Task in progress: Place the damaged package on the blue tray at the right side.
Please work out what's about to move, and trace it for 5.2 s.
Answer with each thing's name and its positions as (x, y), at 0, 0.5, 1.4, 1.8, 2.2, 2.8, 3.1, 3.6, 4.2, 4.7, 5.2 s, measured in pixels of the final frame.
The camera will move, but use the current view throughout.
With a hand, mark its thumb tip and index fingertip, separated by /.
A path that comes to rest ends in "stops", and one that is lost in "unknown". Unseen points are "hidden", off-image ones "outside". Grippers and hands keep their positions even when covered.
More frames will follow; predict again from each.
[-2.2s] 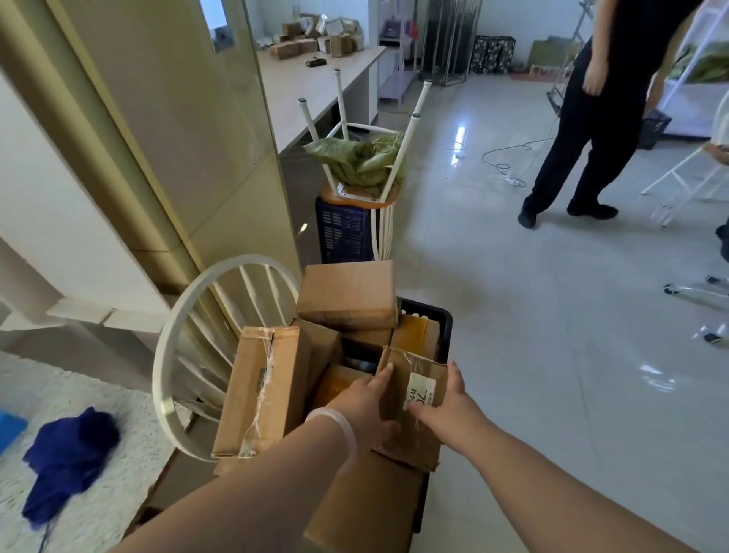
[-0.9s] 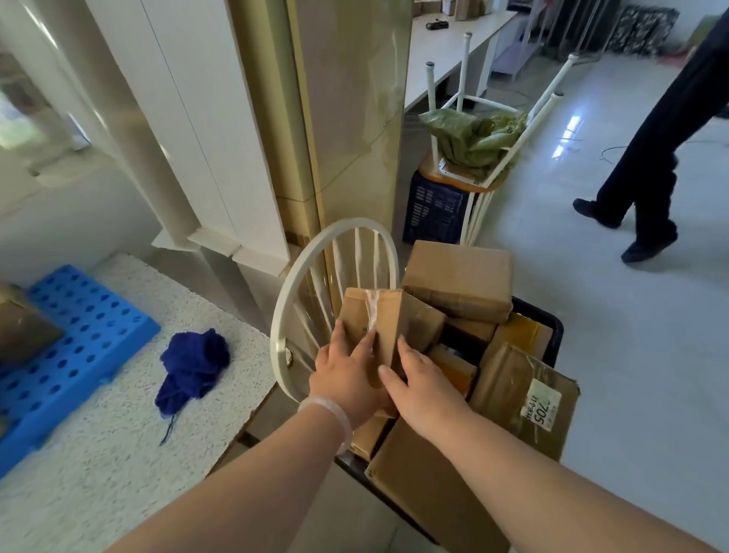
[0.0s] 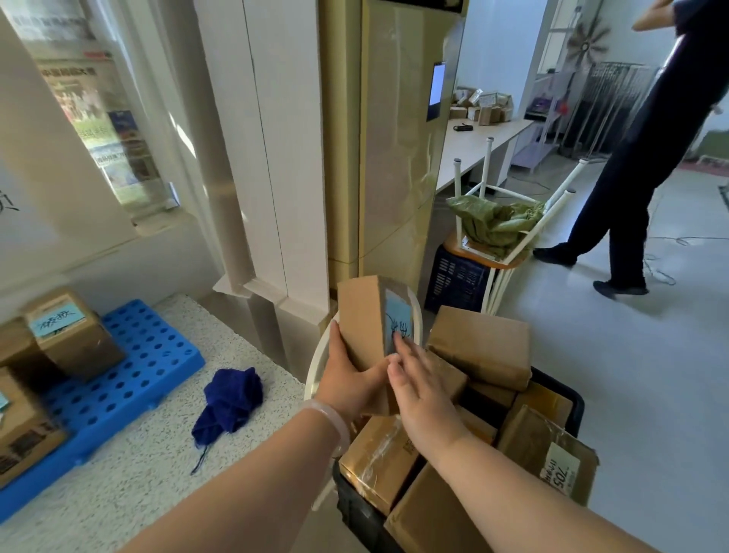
small narrow cardboard box with blue 破损 note: (375, 333) (326, 362) (111, 388) (92, 354) (67, 358) outside outside (101, 314) (98, 304) (91, 303) (76, 291)
left hand: (408, 356)/(349, 312) (331, 358)/(303, 325) (128, 397)/(137, 367) (96, 361)/(72, 341) (96, 355)/(22, 317) (55, 395)/(12, 349) (80, 386)/(40, 343) (154, 351)/(119, 328) (153, 359)/(121, 334) (146, 356)/(128, 340) (136, 342)/(127, 331)
right hand: (393, 356)/(393, 328) (350, 371)/(371, 328) (207, 329)/(240, 325) (188, 341)/(209, 346) (173, 353)/(199, 348) (87, 381)/(119, 332) (96, 368)/(110, 329) (158, 336)/(166, 311) (154, 352)/(154, 319) (156, 366)/(141, 325) (136, 356)/(138, 328)

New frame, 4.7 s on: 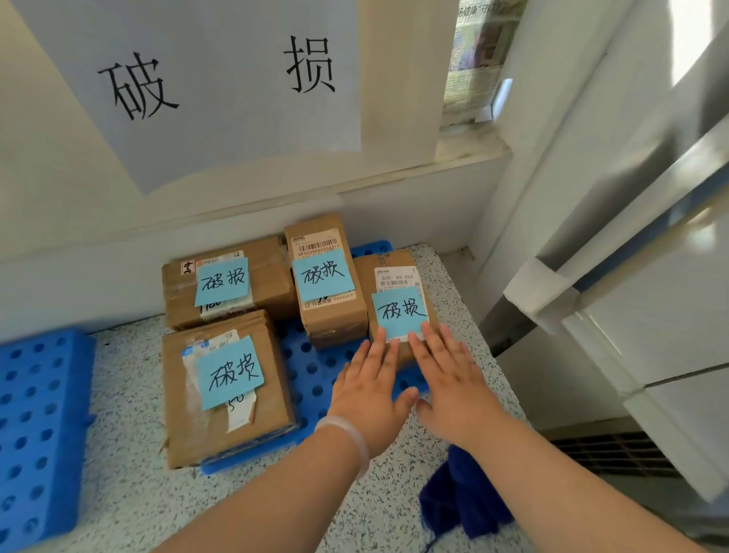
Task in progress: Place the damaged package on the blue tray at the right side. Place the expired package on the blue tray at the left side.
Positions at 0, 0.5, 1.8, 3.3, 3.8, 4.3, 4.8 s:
left hand: (413, 384)/(392, 335) (423, 380)/(401, 332) outside outside outside outside outside
right hand: (413, 389)/(417, 328) (407, 385)/(410, 327) outside outside outside outside unknown

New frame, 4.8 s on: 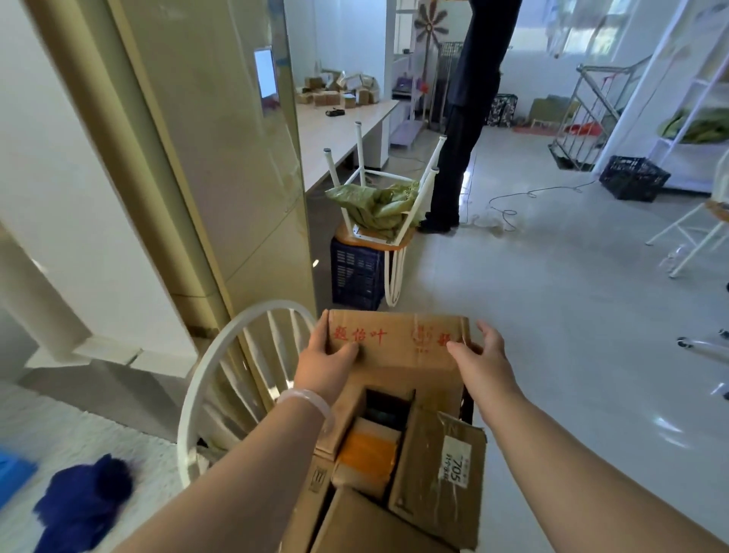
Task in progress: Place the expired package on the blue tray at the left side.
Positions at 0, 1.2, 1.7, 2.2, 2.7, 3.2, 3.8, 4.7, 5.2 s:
cardboard box with red print and blue 超期 note: (396, 353) (382, 392) (359, 379) (247, 435) outside hidden hidden hidden hidden
left hand: (354, 340)/(328, 312) (327, 388)/(289, 373) (335, 397)/(257, 383) (206, 465)/(159, 421) outside unknown
right hand: (448, 338)/(472, 320) (444, 365)/(449, 338) (360, 394)/(420, 356) (273, 434)/(322, 351) outside unknown

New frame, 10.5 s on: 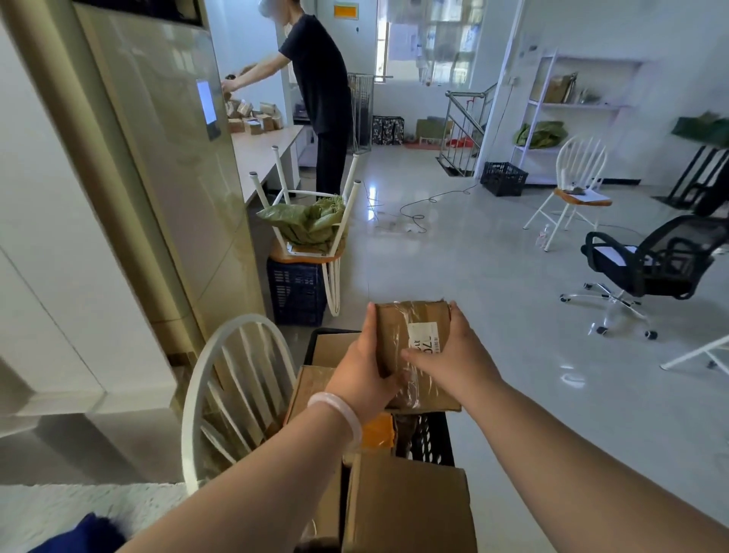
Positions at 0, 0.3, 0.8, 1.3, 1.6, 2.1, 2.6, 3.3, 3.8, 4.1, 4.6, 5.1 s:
cardboard box with 705 sticker and blue 超期 note: (415, 353) (390, 363) (355, 390) (345, 365) (334, 361) (337, 364) (343, 357) (374, 394) (357, 381) (353, 370) (361, 415) (370, 426)
left hand: (405, 372)/(364, 298) (397, 388)/(337, 303) (359, 405)/(316, 342) (331, 390)/(311, 345) (325, 395)/(294, 349) (323, 413)/(290, 362) (318, 407)/(280, 356) (324, 424)/(314, 364) (332, 406)/(250, 343) (316, 373)/(262, 314) (324, 412)/(295, 334) (338, 403)/(330, 309)
right hand: (398, 351)/(445, 302) (378, 360)/(421, 308) (379, 362)/(400, 347) (359, 391)/(387, 354) (337, 387)/(369, 349) (336, 396)/(356, 355) (347, 398)/(409, 347) (412, 363)/(463, 330) (406, 377)/(426, 366) (390, 390)/(409, 378) (387, 389)/(428, 326) (371, 423)/(385, 362)

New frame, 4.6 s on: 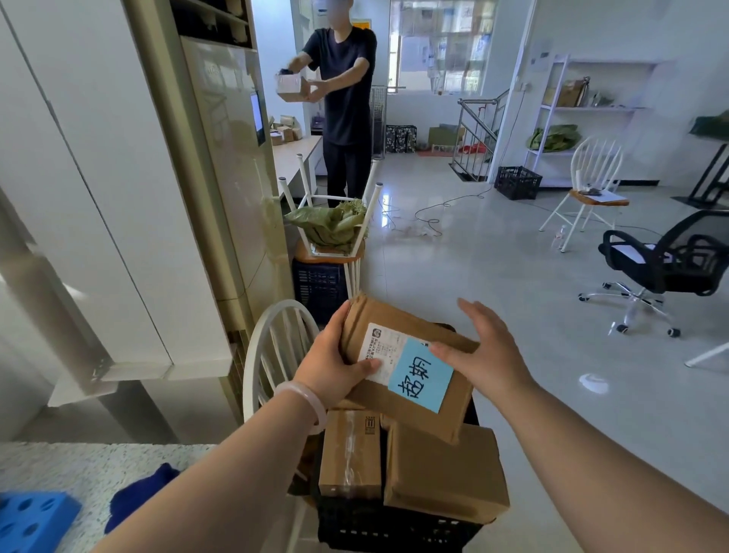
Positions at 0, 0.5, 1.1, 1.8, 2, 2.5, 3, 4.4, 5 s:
cardboard box with 705 sticker and blue 超期 note: (408, 365) (417, 372) (387, 343) (246, 425) (152, 548) hidden hidden hidden hidden
left hand: (376, 362)/(350, 300) (390, 352)/(381, 276) (388, 386)/(353, 293) (262, 476)/(183, 397) outside/(38, 551) unknown
right hand: (429, 343)/(461, 293) (417, 369)/(425, 323) (391, 355)/(436, 293) (269, 458)/(261, 361) outside/(162, 450) outside unknown

